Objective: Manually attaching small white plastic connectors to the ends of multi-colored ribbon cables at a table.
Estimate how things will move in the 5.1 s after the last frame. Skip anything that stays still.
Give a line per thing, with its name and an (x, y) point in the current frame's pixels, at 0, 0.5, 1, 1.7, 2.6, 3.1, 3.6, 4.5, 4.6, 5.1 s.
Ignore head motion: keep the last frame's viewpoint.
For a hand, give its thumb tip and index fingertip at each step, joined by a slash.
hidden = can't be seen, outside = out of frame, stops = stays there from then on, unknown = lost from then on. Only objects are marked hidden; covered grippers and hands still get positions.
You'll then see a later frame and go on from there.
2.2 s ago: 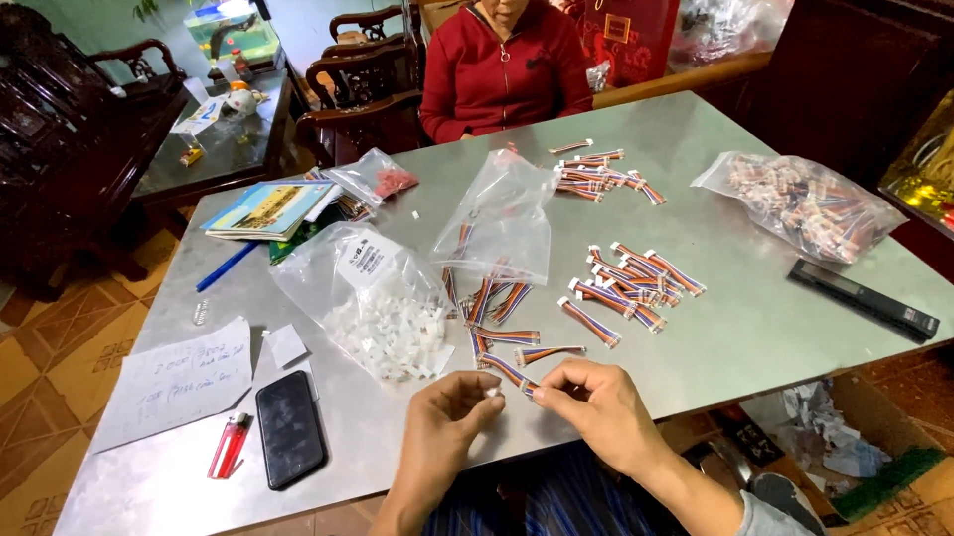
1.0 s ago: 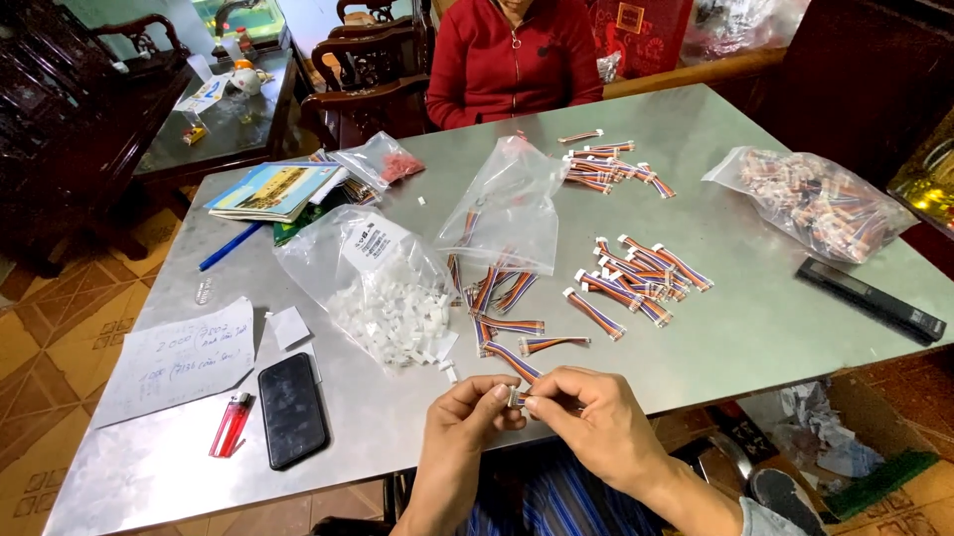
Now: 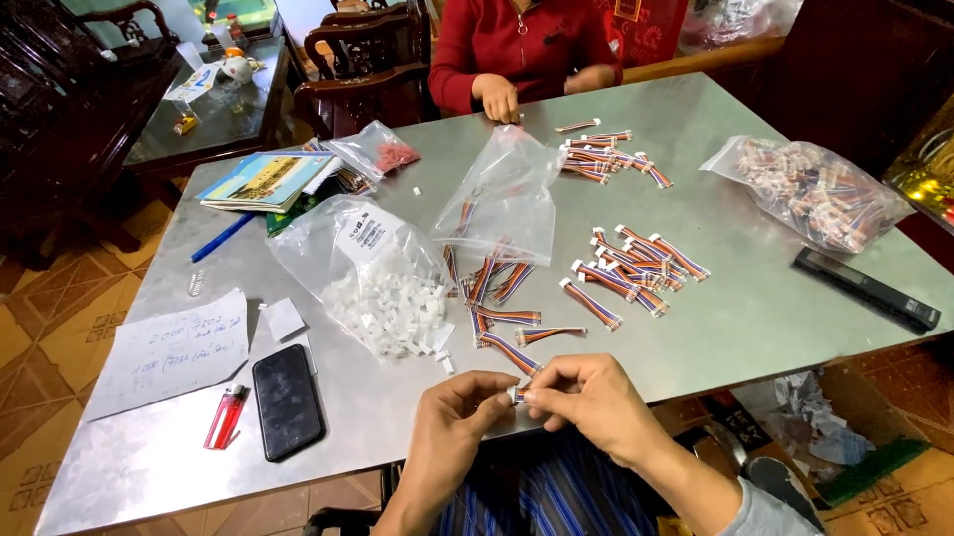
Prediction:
multi-colored ribbon cable: (529, 398) (528, 396) (520, 397) (523, 390) (526, 389) (593, 296) (592, 306) stops
multi-colored ribbon cable: (552, 332) (552, 332) (552, 332) (552, 332) (552, 332) (558, 329) (552, 328) (537, 427) (535, 443) (513, 411)
small white plastic connector: (514, 395) (513, 393) (508, 391) (512, 386) (521, 381) (569, 280) stops
left hand: (510, 395)/(519, 385) (507, 393)/(519, 386) (505, 391)/(513, 383) (505, 381)/(516, 376) (512, 377)/(516, 403) (529, 331)/(539, 317) (547, 355)/(537, 332) (526, 404)/(524, 389) (524, 401)/(525, 402) (508, 389)/(503, 413)
right hand: (523, 395)/(527, 404) (520, 397)/(525, 409) (521, 397)/(519, 393) (526, 393)/(528, 408) (518, 391)/(525, 413) (600, 310)/(595, 303) (540, 350)/(536, 355) (519, 402)/(538, 420) (508, 415)/(535, 435) (519, 404)/(513, 413)

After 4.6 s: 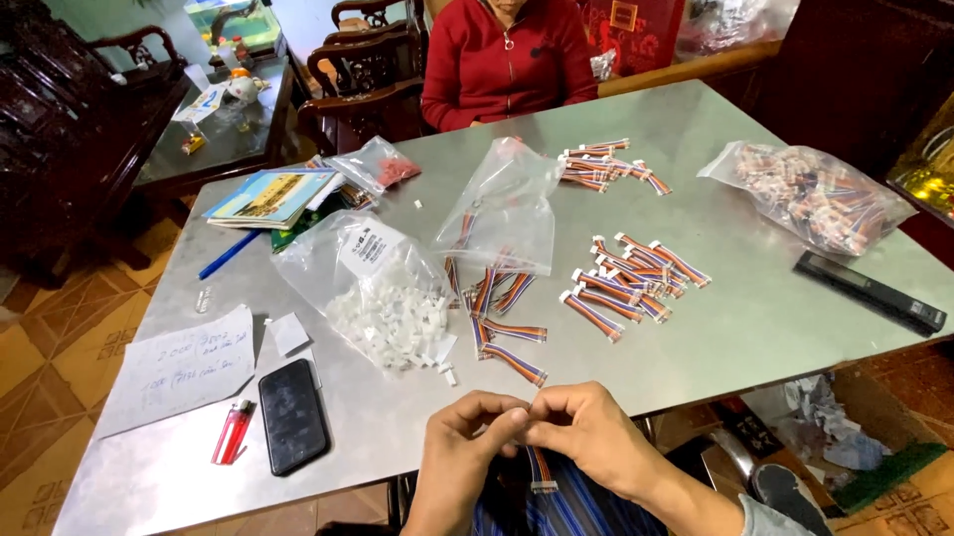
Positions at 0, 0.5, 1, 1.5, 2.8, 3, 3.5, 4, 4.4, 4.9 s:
multi-colored ribbon cable: (537, 454) (515, 422) (537, 394) (535, 393) (540, 413) (535, 410) (532, 408) (529, 406) stops
small white plastic connector: hidden hidden hidden (490, 389) (520, 410) (515, 407) (513, 406) (512, 404) stops
left hand: (525, 412)/(526, 413) (509, 400)/(505, 425) (453, 377)/(442, 380) (495, 393)/(492, 387) (517, 415)/(524, 400) (512, 408)/(519, 398) (510, 405)/(520, 399) stops
right hand: (510, 427)/(536, 447) (520, 415)/(515, 424) (532, 397)/(536, 412) (529, 393)/(528, 404) (541, 413)/(543, 430) (529, 410)/(532, 423) (526, 406)/(531, 417) (522, 408)/(522, 408) (522, 405)/(529, 414) (520, 404)/(517, 418)

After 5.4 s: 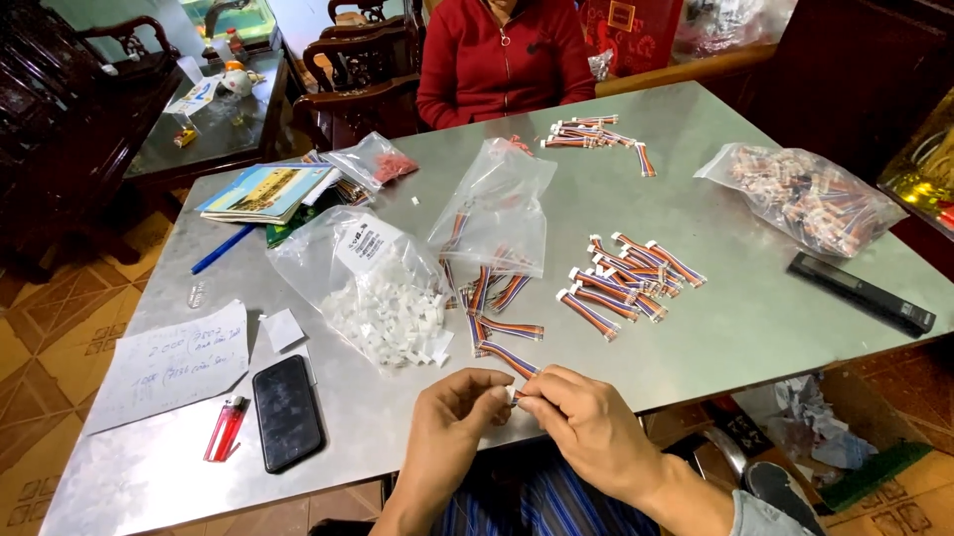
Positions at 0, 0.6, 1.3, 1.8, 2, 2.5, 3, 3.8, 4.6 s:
multi-colored ribbon cable: (522, 398) (524, 400) (528, 396) (587, 308) (591, 310) hidden hidden hidden hidden
multi-colored ribbon cable: (508, 357) (508, 357) (508, 357) (503, 353) (510, 357) (497, 360) (531, 397) (544, 444) (540, 383)
small white plastic connector: (510, 393) hidden hidden (563, 293) (563, 291) hidden hidden hidden hidden
left hand: (504, 389)/(516, 385) (514, 391)/(517, 412) (513, 385)/(514, 413) (530, 397)/(520, 394) (496, 407)/(509, 402) (496, 388)/(474, 387) (531, 428)/(493, 424) (519, 406)/(516, 416) (447, 364)/(443, 362)
right hand: (524, 398)/(524, 408) (518, 406)/(523, 416) (519, 400)/(528, 419) (598, 307)/(598, 294) (594, 328)/(595, 307) (533, 377)/(527, 374) (518, 393)/(528, 407) (516, 419)/(538, 435) (534, 385)/(536, 398)

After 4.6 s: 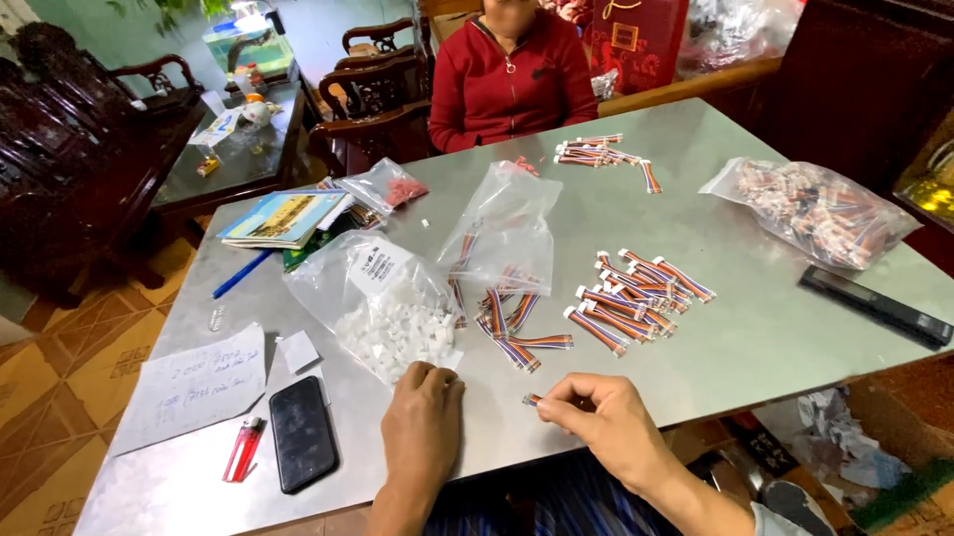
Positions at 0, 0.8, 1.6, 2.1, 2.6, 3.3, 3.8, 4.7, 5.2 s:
multi-colored ribbon cable: (546, 404) (534, 407) (536, 417) (535, 422) (535, 426) (526, 425) (531, 428) hidden hidden
multi-colored ribbon cable: (543, 342) (543, 342) (543, 342) (543, 342) (543, 342) (543, 342) (543, 342) (546, 348) (531, 386)
small white plastic connector: hidden (504, 406) (514, 414) (517, 421) (519, 421) (516, 419) hidden hidden hidden
left hand: (455, 385)/(452, 383) (498, 403)/(510, 393) (507, 406)/(520, 404) (513, 424)/(522, 414) (514, 422)/(524, 414) (511, 415)/(523, 429) (522, 417)/(524, 434) (549, 421)/(522, 367) (532, 420)/(531, 427)
right hand: (541, 406)/(544, 419) (531, 409)/(528, 419) (530, 417)/(533, 433) (529, 424)/(537, 441) (528, 431)/(538, 444) (523, 427)/(531, 443) (527, 431)/(531, 444) (561, 358)/(556, 357) (529, 415)/(533, 416)

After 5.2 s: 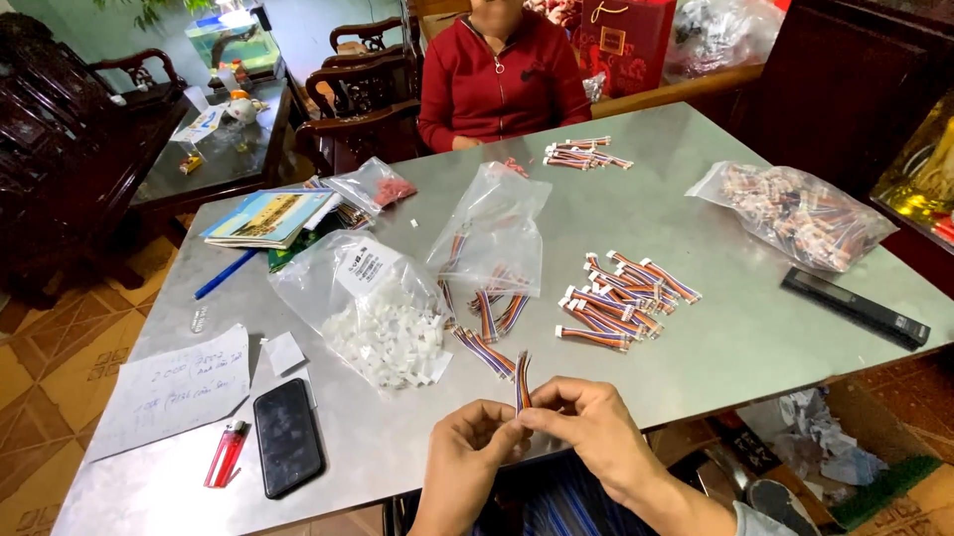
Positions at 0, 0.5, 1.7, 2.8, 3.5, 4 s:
multi-colored ribbon cable: (523, 387) (520, 405) (505, 431) (540, 404) (525, 420) (528, 426)
left hand: (523, 421)/(521, 428) (527, 431)/(524, 447) (499, 413)/(496, 427) (464, 400)/(459, 396) (498, 410)/(508, 398) (506, 419)/(518, 412)
right hand: (519, 416)/(524, 417) (511, 426)/(519, 434) (507, 430)/(510, 446) (538, 405)/(543, 421) (526, 420)/(525, 435) (527, 425)/(535, 447)

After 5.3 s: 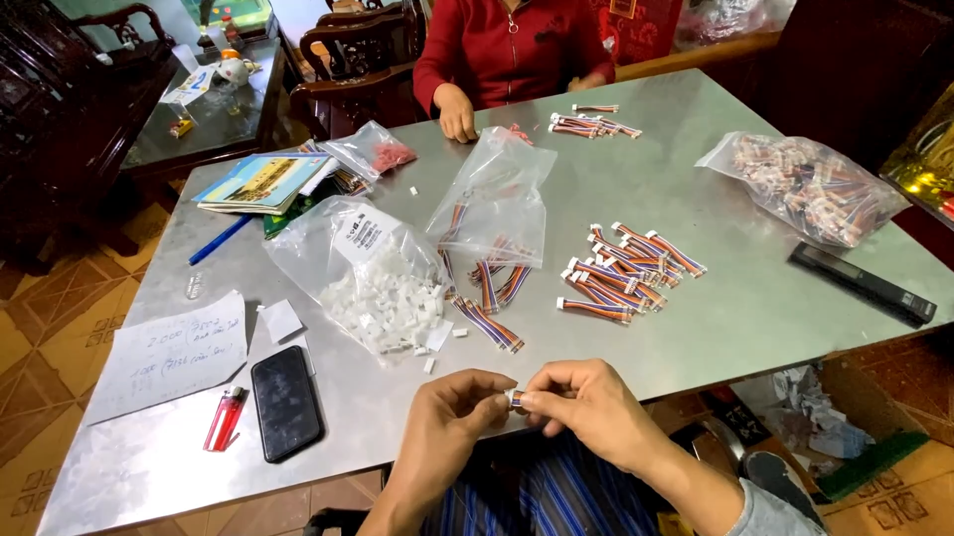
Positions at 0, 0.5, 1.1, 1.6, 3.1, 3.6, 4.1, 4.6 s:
multi-colored ribbon cable: (525, 400) (519, 393) (518, 399) (588, 304) (578, 315) stops
multi-colored ribbon cable: (492, 325) (492, 325) (492, 325) (483, 319) (530, 393) (545, 443) (532, 380) (528, 381)
small white plastic connector: (510, 398) (507, 389) (539, 336) (561, 301) (545, 306) stops
left hand: (507, 395)/(518, 391) (504, 389)/(513, 384) (506, 387)/(507, 405) (534, 363)/(518, 336) (535, 425)/(512, 377) (525, 399)/(518, 409) (458, 373)/(433, 358) (480, 381)/(478, 372)
right hand: (521, 398)/(522, 412) (518, 397)/(519, 399) (513, 406)/(518, 414) (578, 307)/(574, 302) (515, 378)/(530, 395) (519, 418)/(544, 429) (523, 385)/(527, 392) (521, 380)/(521, 393)

